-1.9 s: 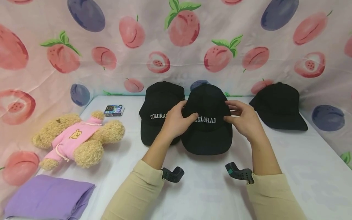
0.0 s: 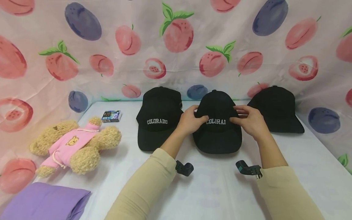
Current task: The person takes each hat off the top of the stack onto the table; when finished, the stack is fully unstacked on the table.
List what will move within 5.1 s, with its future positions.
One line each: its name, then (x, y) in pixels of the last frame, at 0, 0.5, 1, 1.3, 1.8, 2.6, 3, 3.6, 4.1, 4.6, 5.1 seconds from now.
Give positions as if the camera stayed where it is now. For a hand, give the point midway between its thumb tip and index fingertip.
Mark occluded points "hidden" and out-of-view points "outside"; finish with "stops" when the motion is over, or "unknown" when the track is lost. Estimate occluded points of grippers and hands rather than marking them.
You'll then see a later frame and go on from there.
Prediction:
black COLORADO cap: (217, 121) (222, 122) (226, 122) (227, 122) (228, 120) (231, 116) (233, 115) (235, 112) (235, 110) stops
left hand: (205, 111) (210, 112) (214, 112) (215, 112) (216, 111) (219, 107) (220, 105) (222, 104) stops
right hand: (232, 113) (237, 115) (240, 115) (241, 115) (242, 114) (245, 110) (247, 109) (249, 107) (248, 103) (248, 101) (250, 99)

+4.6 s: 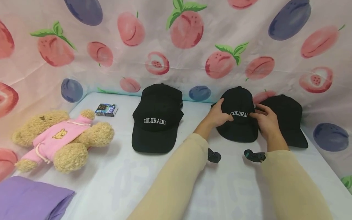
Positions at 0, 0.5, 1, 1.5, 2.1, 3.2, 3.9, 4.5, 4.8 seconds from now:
left hand: (229, 107) (227, 106) (225, 109) (227, 108) (228, 107) (220, 112) (216, 114) (210, 115) (204, 115)
right hand: (254, 108) (256, 106) (261, 110) (261, 112) (264, 110) (243, 105) (240, 107) (239, 108) (234, 109)

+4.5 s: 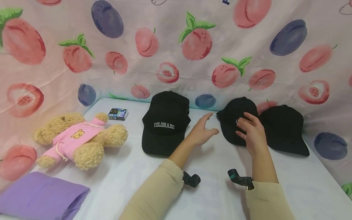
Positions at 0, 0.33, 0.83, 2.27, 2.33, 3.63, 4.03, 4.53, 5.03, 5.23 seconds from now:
left hand: (216, 121) (211, 120) (205, 121) (189, 110) (187, 108) (157, 106) (153, 113) (154, 117) stops
right hand: (243, 115) (239, 115) (233, 115) (206, 117) (205, 117) (191, 122) (190, 124) (187, 124) stops

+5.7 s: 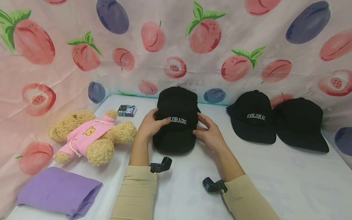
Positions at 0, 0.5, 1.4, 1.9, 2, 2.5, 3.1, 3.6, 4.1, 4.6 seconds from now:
black COLORADO cap: (176, 121) (179, 119) (184, 117) (186, 116) (186, 115) (189, 114) (196, 112) (201, 112) (207, 113) (211, 113)
right hand: (196, 122) (199, 120) (202, 117) (205, 115) (205, 115) (208, 113) (216, 111) (220, 111) (226, 111) (228, 111)

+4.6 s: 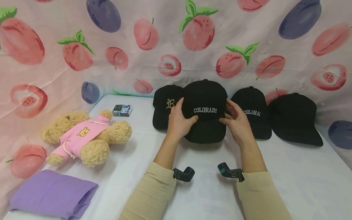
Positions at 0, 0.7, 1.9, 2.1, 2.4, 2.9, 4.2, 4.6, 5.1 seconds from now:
black COLORADO cap: (205, 111) (209, 110) (212, 110) (213, 111) (213, 110) stops
left hand: (190, 106) (195, 106) (199, 106) (201, 106) (201, 105) (200, 102) stops
right hand: (224, 109) (227, 109) (228, 110) (229, 110) (230, 109) (229, 108) (230, 105) (231, 105) (232, 102)

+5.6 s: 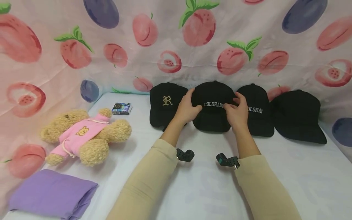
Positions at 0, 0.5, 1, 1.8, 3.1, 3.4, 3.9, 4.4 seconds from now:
left hand: (197, 97) (192, 96) (179, 99) (161, 99) (158, 105) (157, 108) (155, 108) (154, 105)
right hand: (231, 98) (227, 96) (215, 97) (197, 99) (181, 106) (180, 107) (178, 106) (177, 103)

